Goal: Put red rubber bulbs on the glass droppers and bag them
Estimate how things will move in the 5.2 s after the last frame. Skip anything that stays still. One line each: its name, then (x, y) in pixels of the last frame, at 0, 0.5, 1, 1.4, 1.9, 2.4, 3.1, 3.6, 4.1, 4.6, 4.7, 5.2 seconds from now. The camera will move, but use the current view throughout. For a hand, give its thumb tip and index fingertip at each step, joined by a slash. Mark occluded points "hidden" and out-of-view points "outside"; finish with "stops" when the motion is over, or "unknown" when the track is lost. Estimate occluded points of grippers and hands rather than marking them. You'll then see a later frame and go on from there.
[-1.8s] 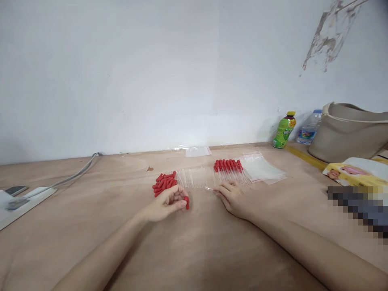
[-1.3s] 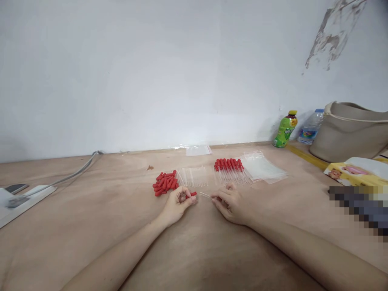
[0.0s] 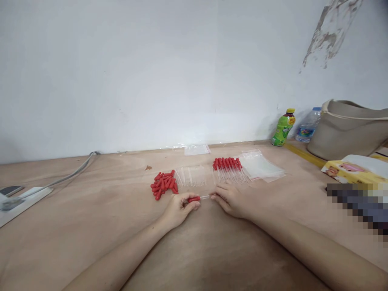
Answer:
red rubber bulb: (194, 199) (194, 203) (195, 204) (195, 202) (201, 172) (205, 168) (211, 163) (212, 165) (205, 166) (210, 165) (211, 166) (208, 167)
clear glass dropper tube: (206, 197) (207, 200) (207, 202) (207, 204) (197, 183) (204, 178) (213, 172) (211, 173) (208, 174) hidden hidden hidden
left hand: (200, 203)/(201, 200) (200, 205)/(202, 207) (200, 206)/(202, 210) (199, 206)/(201, 200) (198, 202)/(198, 194) (197, 203)/(197, 201) (197, 203)/(198, 201) (198, 203)/(198, 200) (197, 203)/(198, 200) (198, 203)/(198, 201) (198, 203)/(198, 201) (179, 187)/(176, 190)
right hand: (215, 197)/(212, 198) (215, 199)/(213, 202) (212, 202)/(213, 208) (212, 204)/(216, 210) (211, 173)/(212, 178) unknown

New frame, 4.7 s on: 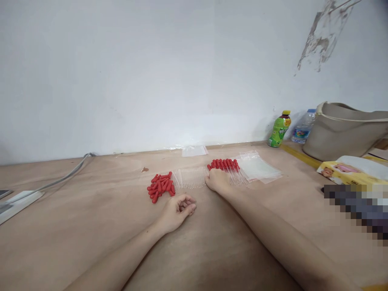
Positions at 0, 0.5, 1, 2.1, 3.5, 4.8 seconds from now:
red rubber bulb: hidden hidden hidden (191, 198) (196, 210) (193, 209)
clear glass dropper tube: hidden (206, 184) (206, 199) (207, 195) (207, 208) (205, 208)
left hand: (195, 205)/(196, 203) (177, 189)/(174, 193) (169, 191)/(177, 182) (193, 204)/(194, 203) (199, 212)/(201, 214) (197, 211)/(200, 211)
right hand: (209, 176)/(211, 177) (208, 185)/(209, 187) (216, 202)/(217, 205) (216, 199)/(212, 200) (217, 206)/(211, 208) (211, 208)/(212, 213)

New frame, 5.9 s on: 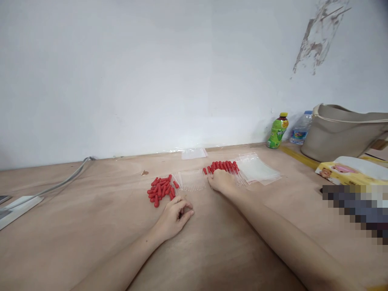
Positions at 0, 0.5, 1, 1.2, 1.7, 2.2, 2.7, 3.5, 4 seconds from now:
red rubber bulb: (176, 184) (176, 184) (176, 184) (176, 184) (179, 185) (190, 197) (194, 203) (194, 202) (195, 207)
clear glass dropper tube: hidden hidden hidden (210, 185) (210, 189) (209, 190) (207, 199) (204, 202) (205, 205)
left hand: (192, 211)/(193, 211) (192, 211)/(193, 211) (187, 205)/(188, 207) (175, 189)/(176, 191) (179, 185)/(177, 187) (184, 199)/(192, 193) (195, 203)/(196, 204) (197, 204)/(199, 206) (198, 207)/(200, 211)
right hand: (210, 175)/(215, 177) (205, 178)/(207, 177) (206, 176)/(207, 177) (212, 185)/(212, 186) (218, 195)/(213, 192) (219, 195)/(212, 193) (216, 200)/(212, 201) (212, 204)/(207, 205) (215, 204)/(206, 205)

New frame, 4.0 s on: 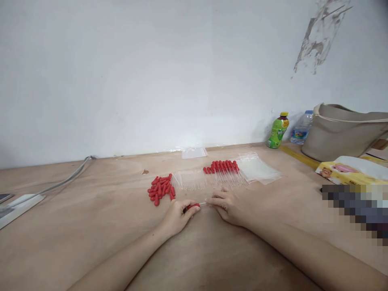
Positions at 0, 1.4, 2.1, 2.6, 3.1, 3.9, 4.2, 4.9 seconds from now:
red rubber bulb: (195, 206) (193, 208) (208, 165) stops
clear glass dropper tube: (205, 204) (204, 207) (211, 173) hidden hidden hidden hidden hidden
red rubber bulb: hidden (170, 176) (170, 176) (170, 176) (170, 176) (170, 175) (170, 174) (190, 202)
clear glass dropper tube: hidden hidden hidden hidden hidden (217, 187) (217, 189) (210, 194)
left hand: (198, 206)/(200, 210) (196, 209)/(199, 207) (193, 206)/(195, 206) (190, 203)/(192, 203) (167, 168)/(164, 171) unknown
right hand: (215, 203)/(206, 204) (209, 209)/(210, 213) (210, 172)/(213, 178) (212, 174)/(214, 177) (208, 176)/(208, 175) (223, 190)/(224, 195) (225, 191)/(223, 194) (218, 195)/(212, 195)

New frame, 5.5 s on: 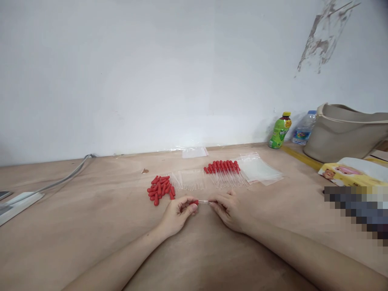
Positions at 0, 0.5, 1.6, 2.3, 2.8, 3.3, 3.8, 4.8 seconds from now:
red rubber bulb: (195, 202) (195, 211) (192, 209) (206, 165) stops
clear glass dropper tube: (205, 202) (206, 209) (205, 208) (210, 173) hidden hidden hidden hidden
red rubber bulb: hidden hidden (172, 197) (172, 197) (172, 197) (172, 197) (172, 197) (192, 207)
clear glass dropper tube: hidden hidden hidden hidden hidden hidden (214, 190) (209, 202)
left hand: (197, 206)/(199, 204) (200, 213)/(201, 217) (197, 213)/(198, 208) (193, 213)/(195, 212) (193, 213)/(196, 213) (194, 212)/(196, 212) (177, 199)/(170, 202) (194, 208)/(197, 209)
right hand: (214, 204)/(208, 204) (215, 208)/(208, 211) (211, 209)/(210, 212) (211, 172)/(213, 177) (209, 173)/(214, 176) (206, 178)/(205, 177) (218, 190)/(220, 194) (217, 205)/(213, 205)

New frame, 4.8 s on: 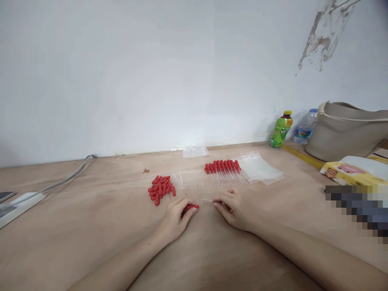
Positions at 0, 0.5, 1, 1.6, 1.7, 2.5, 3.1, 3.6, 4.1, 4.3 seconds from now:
red rubber bulb: (192, 207) (194, 206) (195, 213) (194, 209) (194, 209) (192, 209) (211, 162) stops
clear glass dropper tube: (209, 201) (206, 207) (207, 210) (206, 206) (206, 208) (204, 211) (215, 171) hidden hidden hidden
left hand: (195, 207)/(198, 208) (197, 208)/(199, 208) (200, 214)/(201, 216) (197, 212)/(199, 210) (198, 213)/(200, 211) (196, 212)/(198, 206) (195, 212)/(198, 210) (195, 212)/(199, 210) (194, 213)/(198, 211) (183, 197)/(183, 196)
right hand: (218, 205)/(213, 204) (214, 211)/(210, 212) (216, 209)/(212, 212) (217, 208)/(213, 210) (216, 208)/(213, 211) (211, 211)/(213, 217) (215, 169)/(217, 176) (204, 177)/(207, 177) (202, 177)/(205, 177) (209, 179)/(210, 181)

